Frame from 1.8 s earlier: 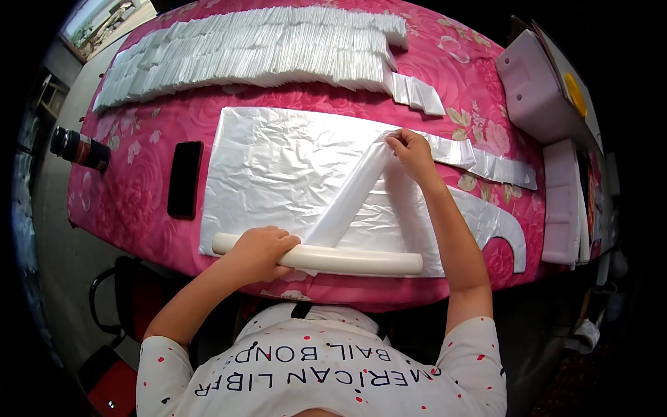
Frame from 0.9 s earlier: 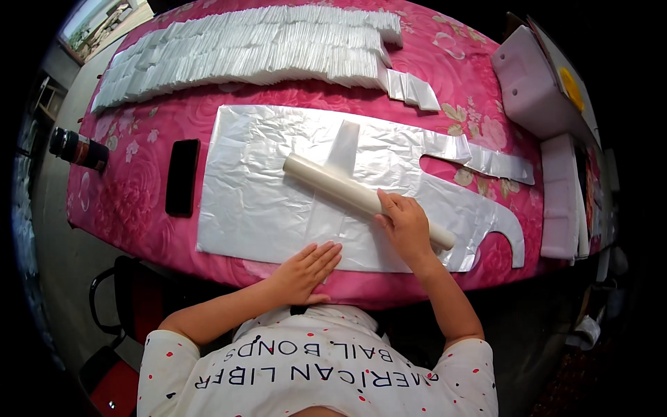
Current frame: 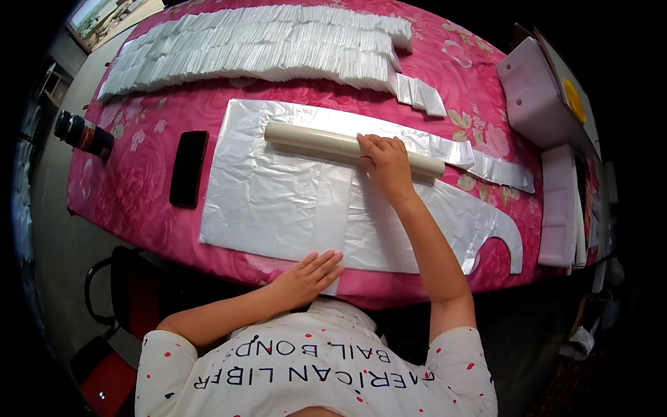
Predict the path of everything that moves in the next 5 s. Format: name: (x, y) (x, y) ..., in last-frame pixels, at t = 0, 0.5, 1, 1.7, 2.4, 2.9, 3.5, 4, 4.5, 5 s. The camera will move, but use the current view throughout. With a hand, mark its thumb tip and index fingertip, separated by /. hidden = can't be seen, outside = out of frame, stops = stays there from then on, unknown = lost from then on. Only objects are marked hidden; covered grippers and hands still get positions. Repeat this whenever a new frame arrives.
white plastic bag: (331, 214) (332, 219) (334, 213) (339, 190) (331, 225) (329, 207) (338, 208) (330, 203) (338, 204) (347, 204)
left hand: (320, 288)/(339, 268) (310, 290)/(327, 277) (320, 247)/(322, 217) (336, 240)/(332, 202) (312, 257)/(328, 235) (317, 215)/(303, 185) (346, 235)/(330, 187) (331, 240)/(309, 193) (254, 293)/(262, 290) (280, 276)/(280, 264)
right hand: (364, 161)/(358, 138) (349, 254)/(329, 238) (346, 235)/(341, 225) (345, 221)/(352, 193) (346, 243)/(334, 234) (339, 206)/(347, 215) (338, 203)/(345, 218) (345, 214)/(353, 202) (245, 275)/(244, 241) (364, 201)/(366, 196)

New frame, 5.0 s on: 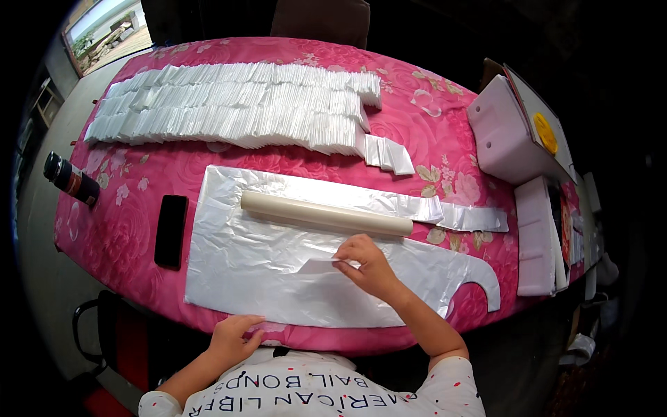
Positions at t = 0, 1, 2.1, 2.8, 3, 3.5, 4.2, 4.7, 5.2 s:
cream plastic tube: (327, 215) (327, 256) (378, 284) stops
white plastic bag: (321, 268) (408, 157) stops
white plastic bag: (302, 248) (302, 248) (322, 248) (321, 253) (319, 252) (325, 253) (331, 253) (331, 252) (341, 257)
left hand: (262, 333)/(261, 322) (308, 315)/(308, 282) (387, 314)/(393, 284) (255, 276)/(257, 277) (240, 271)/(242, 271) (343, 285)/(355, 263) (361, 295)/(364, 265) stops
right hand: (337, 265)/(339, 260) (352, 299)/(357, 275) (475, 284)/(480, 282) (358, 346)/(375, 337) (356, 347)/(375, 343) (362, 346)/(376, 344) (386, 225)/(375, 239) (489, 204)/(484, 194) (368, 180)/(352, 164)

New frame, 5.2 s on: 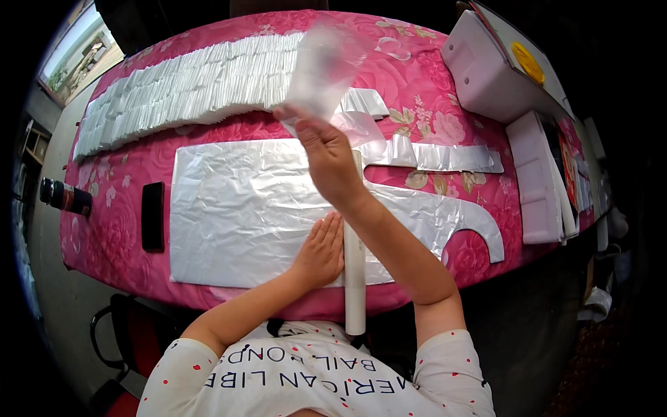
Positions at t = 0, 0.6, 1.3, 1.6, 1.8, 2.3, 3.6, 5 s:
cream plastic tube: (354, 242) (354, 242) (354, 242) (299, 233) (253, 237) (209, 235) (250, 277) (272, 284)
white plastic bag: (295, 211) (271, 205) (266, 209) (292, 215) (246, 217) (206, 213) (255, 257) (304, 227)
left hand: (343, 253)/(341, 220) (339, 245)/(341, 213) (311, 159)/(334, 171) (235, 199)/(265, 204) (184, 249)/(212, 246) (213, 303)/(196, 284) (226, 314)/(249, 320) (243, 305)/(245, 284)
right hand: (303, 124)/(288, 113) (247, 260)/(238, 237) (355, 265)/(352, 239) (265, 288)/(250, 269) (248, 277)/(233, 256) (201, 241)/(184, 215) (302, 175)/(307, 169) (358, 154)/(360, 160)

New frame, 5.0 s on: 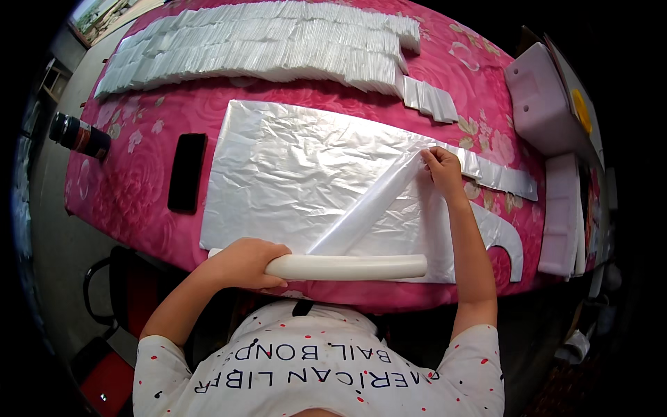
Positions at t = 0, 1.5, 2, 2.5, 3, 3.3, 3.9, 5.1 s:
cream plastic tube: (318, 267) (422, 205) (355, 202) (364, 156) stops
white plastic bag: (363, 213) (344, 212) (340, 222) (337, 227) (340, 230) (340, 226) (347, 202) (341, 230)
left hand: (282, 286)/(286, 263) (328, 298)/(345, 260) (328, 291)/(345, 272) (316, 298)/(334, 280) (316, 283)/(334, 264) (325, 261)/(333, 231) (342, 260)/(341, 219) (320, 266)/(335, 244)
right hand: (422, 151)/(421, 157) (422, 220)/(432, 196) (362, 213)/(356, 188) (365, 214)/(350, 188) (349, 261)/(336, 243) (352, 249)/(346, 236) (348, 219)/(352, 226) (358, 250)/(345, 240)

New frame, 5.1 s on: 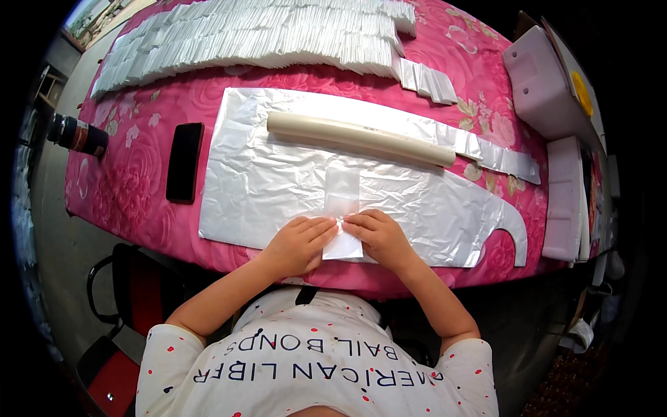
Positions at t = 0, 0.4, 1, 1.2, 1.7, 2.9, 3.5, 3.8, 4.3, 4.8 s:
cream plastic tube: (363, 138) (363, 138) (363, 138) (363, 138) (363, 138) (363, 138) (362, 158) (374, 199) (402, 217) (407, 223)
white plastic bag: (342, 213) (341, 194) (350, 199) (349, 196) (342, 188) (448, 87) (456, 90) stops
white plastic bag: (310, 179) (310, 179) (310, 179) (310, 179) (310, 179) (310, 179) (310, 179) (310, 179) (310, 179) (405, 192)
left hand: (321, 251)/(336, 228) (326, 204)/(311, 168) (356, 224)/(345, 175) (355, 230)/(341, 175) (324, 234)/(308, 193) (288, 270)/(290, 256) (337, 236)/(340, 199) (381, 252)/(387, 210) (405, 270)/(416, 233) (409, 271)/(419, 237)
right hand: (360, 234)/(346, 224) (354, 196)/(356, 205) (354, 195)/(358, 209) (350, 200)/(358, 209) (338, 191)/(344, 171) (453, 92)/(453, 93) (398, 199)/(404, 173) (407, 237)/(410, 212) (509, 228)/(516, 219) (507, 230)/(513, 234)

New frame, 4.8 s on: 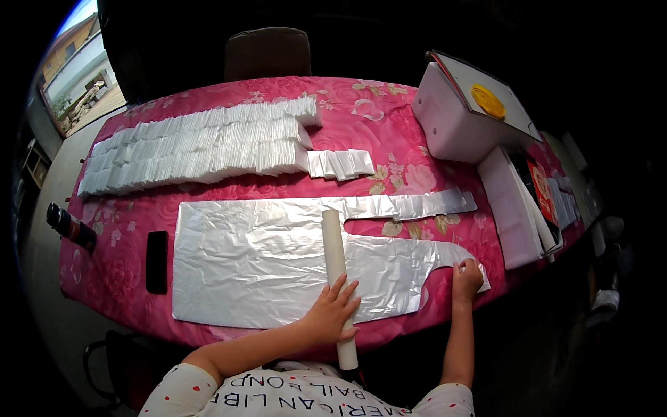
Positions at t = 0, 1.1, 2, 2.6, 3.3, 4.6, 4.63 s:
left hand: (356, 330)/(358, 298) (327, 301)/(327, 304) (332, 296)/(327, 301) (205, 272)/(200, 270) (325, 295)/(324, 265) (329, 298)/(327, 264) (329, 299)/(327, 265)
right hand: (456, 265)/(464, 266) (321, 329)/(323, 314) (475, 273)/(478, 268) (331, 355)/(348, 352) (340, 319)/(348, 319) (197, 264)/(194, 251) (195, 267)/(193, 255)

